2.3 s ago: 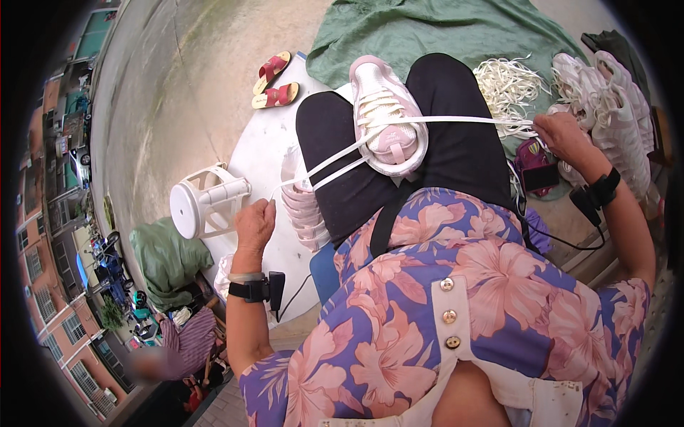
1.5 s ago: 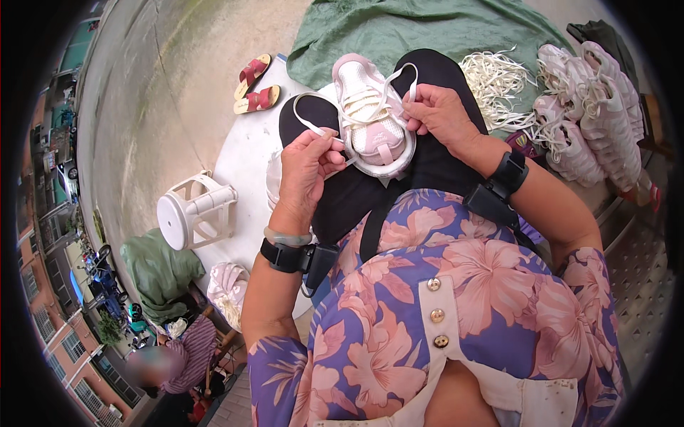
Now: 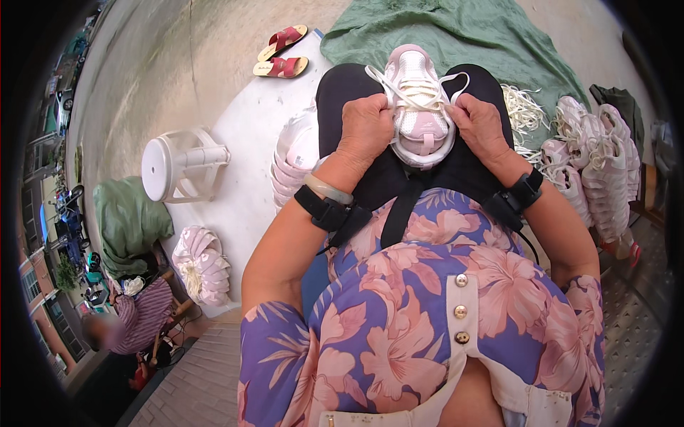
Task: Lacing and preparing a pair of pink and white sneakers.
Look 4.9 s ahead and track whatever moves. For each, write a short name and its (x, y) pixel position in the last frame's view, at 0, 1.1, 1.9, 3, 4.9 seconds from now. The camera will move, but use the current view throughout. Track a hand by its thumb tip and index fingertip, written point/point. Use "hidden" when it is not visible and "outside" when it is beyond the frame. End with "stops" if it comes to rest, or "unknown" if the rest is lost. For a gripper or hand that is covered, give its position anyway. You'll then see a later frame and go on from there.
pink and white laced sneaker upper: (418, 107) (424, 100) (415, 97) (421, 106) (416, 87)
white shoelace: (417, 98) (424, 92) (416, 91) (420, 101) (438, 99)
left hand: (391, 108)/(390, 115) (406, 124)/(393, 120) (393, 128)/(386, 119) (395, 120)/(385, 97) (432, 116)/(429, 110)
right hand: (448, 109)/(458, 113) (415, 123)/(419, 119) (406, 123)/(408, 123) (506, 155)/(512, 154) (444, 117)/(445, 111)

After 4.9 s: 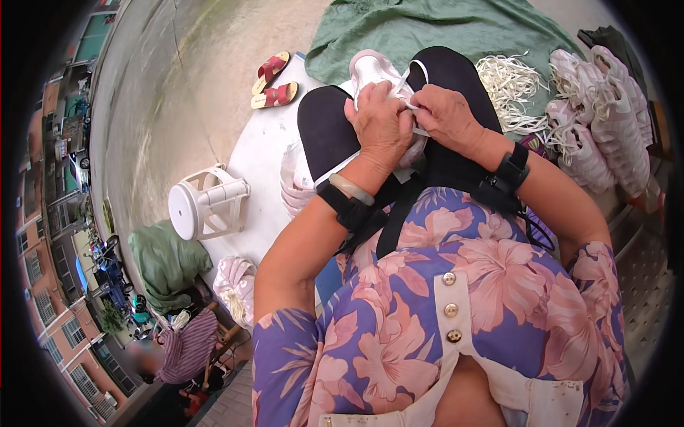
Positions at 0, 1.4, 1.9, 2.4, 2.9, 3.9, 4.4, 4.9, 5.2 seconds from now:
pink and white laced sneaker upper: (385, 91) (385, 112) stops
white shoelace: (407, 96) (386, 107) stops
right hand: (418, 112)/(417, 106) (423, 107)/(413, 102) (420, 98)/(416, 97) (421, 95)/(417, 93) (426, 102)/(414, 93) (415, 101)/(409, 101) (419, 83)/(420, 91) (414, 86)/(414, 92) (416, 83)/(413, 88)

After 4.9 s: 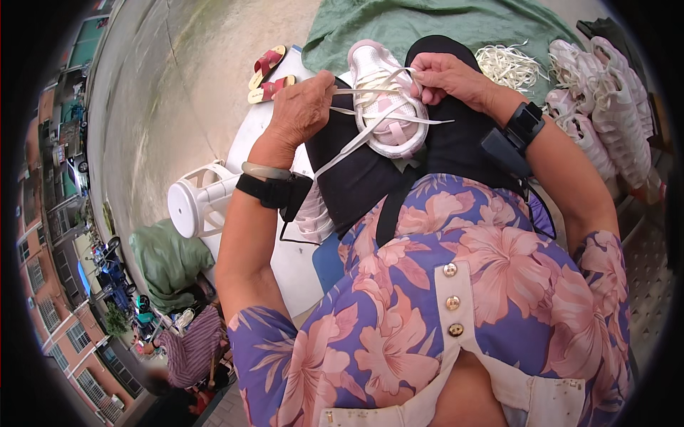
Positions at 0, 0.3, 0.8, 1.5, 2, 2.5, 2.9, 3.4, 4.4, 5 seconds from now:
pink and white unlaced sneaker upper: hidden hidden hidden hidden hidden hidden hidden hidden (307, 159) (285, 156)
left hand: (331, 90)/(329, 88) (317, 101)/(313, 95) (339, 95)/(324, 96) (340, 96)/(343, 89) (359, 108)/(358, 108) (361, 81)/(355, 80) (356, 99)/(356, 98) (362, 131)/(352, 126) (282, 167)/(281, 166) (256, 169)/(256, 171)
right hand: (413, 74)/(413, 80) (415, 71)/(412, 76) (413, 64)/(415, 74) (416, 67)/(413, 73) (415, 65)/(412, 73) (418, 63)/(414, 68) (416, 79)/(412, 75) (409, 86)/(412, 87) (424, 69)/(425, 73) (427, 68)/(428, 72)

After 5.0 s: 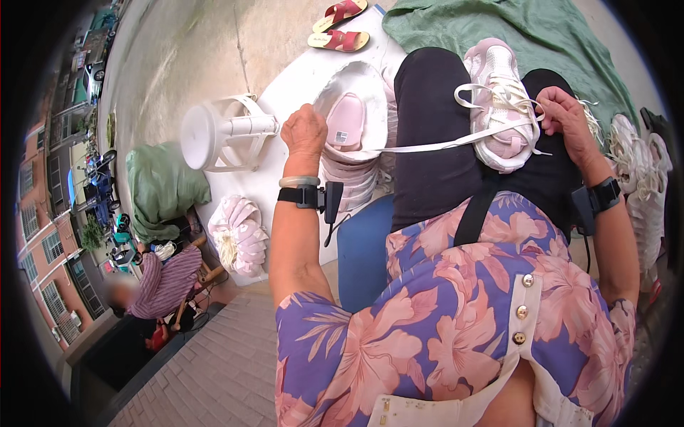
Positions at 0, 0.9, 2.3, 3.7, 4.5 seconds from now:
pink and white unlaced sneaker upper: (351, 112) (445, 81) (480, 92) (509, 92) (511, 123)
left hand: (313, 114)/(311, 117) (411, 83)/(396, 87) (400, 46)/(395, 66) (449, 111)/(446, 110) (478, 149)/(467, 149)
right hand: (544, 99)/(539, 101) (520, 123)/(529, 93) (517, 144)/(483, 99) (549, 150)/(519, 106) (544, 150)/(531, 129)

